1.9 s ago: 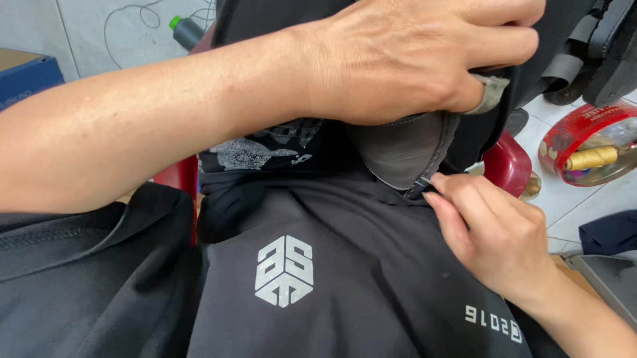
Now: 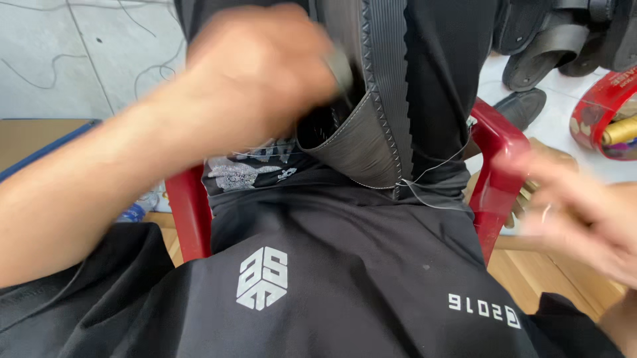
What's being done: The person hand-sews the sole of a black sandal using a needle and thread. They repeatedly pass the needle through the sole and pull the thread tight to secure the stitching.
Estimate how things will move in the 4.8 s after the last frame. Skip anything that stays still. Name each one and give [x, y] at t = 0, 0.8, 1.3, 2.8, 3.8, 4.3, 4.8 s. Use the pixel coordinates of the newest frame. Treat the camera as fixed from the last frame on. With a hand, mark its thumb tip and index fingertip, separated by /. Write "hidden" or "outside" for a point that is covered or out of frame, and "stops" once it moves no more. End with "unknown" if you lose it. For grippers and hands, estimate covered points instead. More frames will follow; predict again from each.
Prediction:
black sandal: [366, 104] [352, 88] [352, 88] [366, 73] [369, 86] [368, 82] [368, 94]
wooden-handled sewing awl: [545, 213] hidden hidden [419, 167] [435, 178] [431, 176] hidden
grey sewing thread: [428, 194] [446, 185] [361, 188] [288, 61] [440, 148] [447, 140] [445, 167]
left hand: [284, 86]/[299, 87] [364, 256]/[355, 247] [316, 106]/[276, 100] [393, 147]/[369, 126] [346, 138]/[345, 139] [352, 148]/[366, 154] [289, 68]/[296, 73]
right hand: [519, 254]/[486, 179] [569, 260]/[569, 228] [552, 226]/[561, 159] [431, 196]/[429, 171] [425, 183]/[429, 168] [421, 182]/[426, 160] [544, 228]/[528, 162]

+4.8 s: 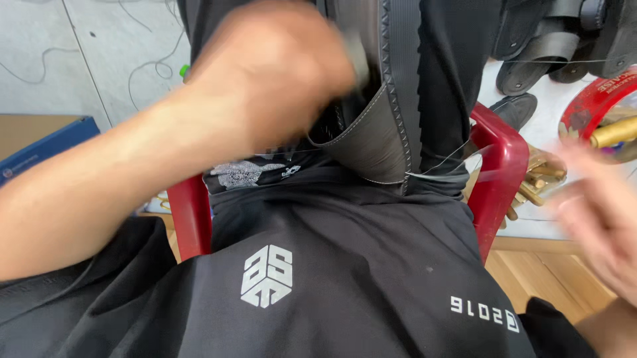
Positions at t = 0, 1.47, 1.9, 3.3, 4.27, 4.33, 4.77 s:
black sandal: [376, 104] [361, 80] [361, 80] [375, 134] [367, 99] [367, 99] [384, 92]
wooden-handled sewing awl: hidden hidden hidden [424, 171] [434, 175] [435, 176] [449, 180]
grey sewing thread: [443, 174] [445, 164] [417, 173] [426, 170] [312, 148] [320, 144] [416, 173]
left hand: [299, 76]/[306, 81] [329, 227]/[344, 217] [297, 138]/[260, 136] [416, 82]/[385, 92] [290, 160]/[252, 156] [298, 153]/[292, 152] [346, 135]/[359, 148]
right hand: [536, 235]/[522, 172] [636, 236]/[630, 218] [575, 179]/[586, 136] [446, 192]/[430, 169] [437, 186]/[440, 177] [437, 186]/[441, 176] [433, 184]/[435, 164]

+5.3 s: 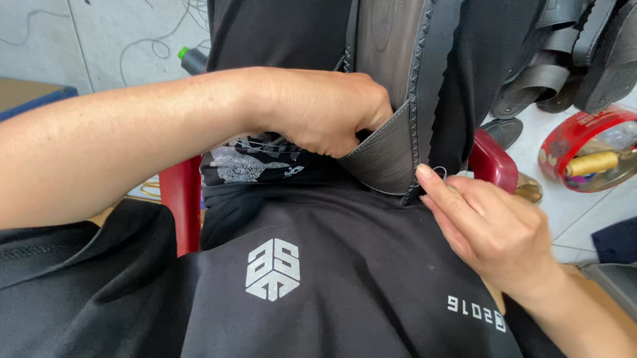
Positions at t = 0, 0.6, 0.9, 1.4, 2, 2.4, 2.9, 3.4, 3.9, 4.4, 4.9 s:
black sandal: [396, 99] [388, 100] [389, 130] [384, 136] [385, 101] [385, 101] [392, 96] stops
wooden-handled sewing awl: [444, 185] [470, 189] [471, 190] [415, 179] [424, 180] [434, 182] [445, 190] [472, 173] [495, 159] [478, 197] [486, 190]
grey sewing thread: [438, 171] [359, 93] [448, 158] [448, 158] [337, 118] [454, 155] [456, 154] [453, 166] [348, 42] [348, 51] [401, 194]
left hand: [350, 149]/[372, 165] [274, 29]/[312, 27] [380, 88]/[365, 103] [430, 86]/[403, 94] [291, 81]/[258, 123] [356, 143]/[352, 137] [357, 155]/[380, 166] [345, 136]/[343, 140] [445, 170]/[425, 187] [413, 262]/[408, 256] [376, 116]/[340, 107]
right hand: [430, 196]/[423, 174] [455, 193]/[430, 176] [466, 193]/[426, 174] [419, 192]/[426, 187] [422, 192]/[433, 183] [426, 189]/[433, 179] [423, 195]/[436, 174] [565, 170]/[548, 143] [467, 177]/[454, 157] [440, 222]/[427, 202] [581, 190]/[579, 168]

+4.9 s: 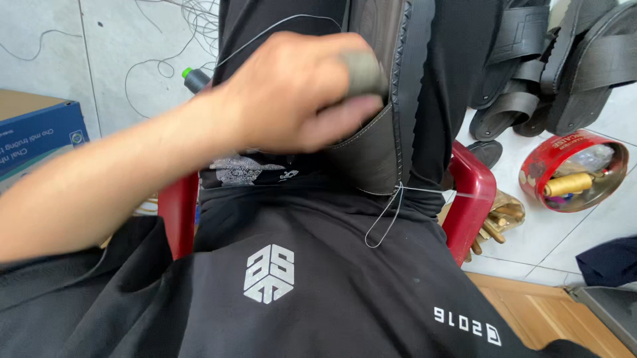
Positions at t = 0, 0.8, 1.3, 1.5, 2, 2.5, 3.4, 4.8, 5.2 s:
black sandal: [383, 114] [383, 114] [383, 114] [383, 66] [384, 82] [378, 102] [392, 107] [383, 98] [383, 98]
wooden-handled sewing awl: [471, 195] [483, 183] [430, 176] [447, 180] [464, 200] [424, 184] [419, 185] hidden hidden
grey sewing thread: [393, 204] [415, 190] [310, 89] [284, 57] [287, 70] [331, 141] [450, 169] [443, 175] [379, 187]
left hand: [369, 119]/[338, 111] [301, 10]/[266, 81] [380, 101]/[332, 113] [390, 150]/[392, 121] [404, 159]/[411, 129] [320, 145]/[305, 131] [364, 160]/[384, 171] [367, 223]/[339, 213] [350, 126]/[325, 112]
right hand: [558, 199]/[554, 179] [438, 199]/[431, 200] [461, 213]/[444, 178] [457, 208]/[423, 182] [460, 206]/[426, 176] [426, 193]/[430, 183] [423, 199]/[424, 171] unknown

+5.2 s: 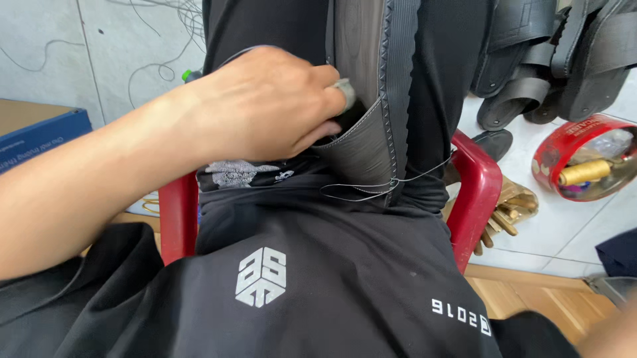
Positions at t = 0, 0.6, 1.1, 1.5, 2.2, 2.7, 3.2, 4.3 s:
black sandal: [370, 99] [370, 99] [370, 99] [370, 99] [375, 137] [371, 100] stops
wooden-handled sewing awl: hidden [492, 210] [498, 205] [493, 178] [465, 193] [421, 185] [432, 185] [525, 208]
grey sewing thread: [373, 188] [393, 193] [418, 195] [421, 181] [272, 49] [405, 182] [401, 181] [429, 205]
left hand: [339, 130]/[314, 116] [290, 158]/[276, 148] [287, 182]/[308, 192] [313, 133]/[349, 103] [386, 93]/[369, 107] [339, 127]/[366, 83] [342, 126]/[342, 125] [330, 104]/[325, 115]

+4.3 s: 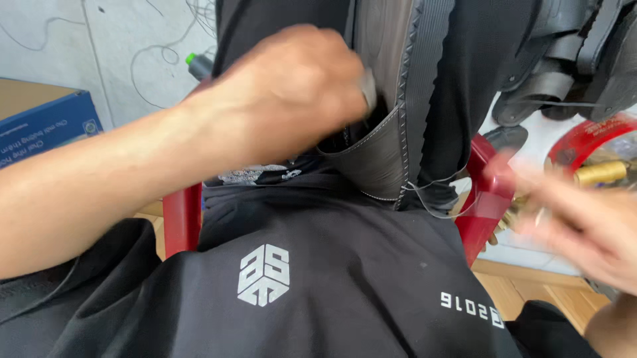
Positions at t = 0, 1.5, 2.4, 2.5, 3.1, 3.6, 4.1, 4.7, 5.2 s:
black sandal: [390, 104] [390, 104] [390, 104] [390, 104] [389, 69] [379, 83] [396, 85] [394, 98] [394, 98]
wooden-handled sewing awl: [542, 216] hidden [506, 182] [463, 171] [463, 187] [439, 182] [447, 194] [554, 204] hidden
grey sewing thread: [438, 202] [403, 198] [338, 74] [332, 69] [318, 47] [285, 132] [463, 160] [455, 180] [463, 183]
left hand: [344, 99]/[338, 111] [339, 100]/[330, 107] [371, 131]/[332, 118] [384, 124]/[350, 110] [409, 155]/[401, 140] [323, 175]/[319, 175] [355, 138]/[355, 153] [339, 106]/[353, 102] [437, 127]/[416, 118]
right hand: [523, 232]/[504, 173] [586, 197]/[582, 172] [468, 198]/[466, 165] [472, 206]/[445, 177] [458, 199]/[433, 167] [440, 194]/[441, 183] [427, 199]/[439, 174] [565, 227]/[545, 189] outside

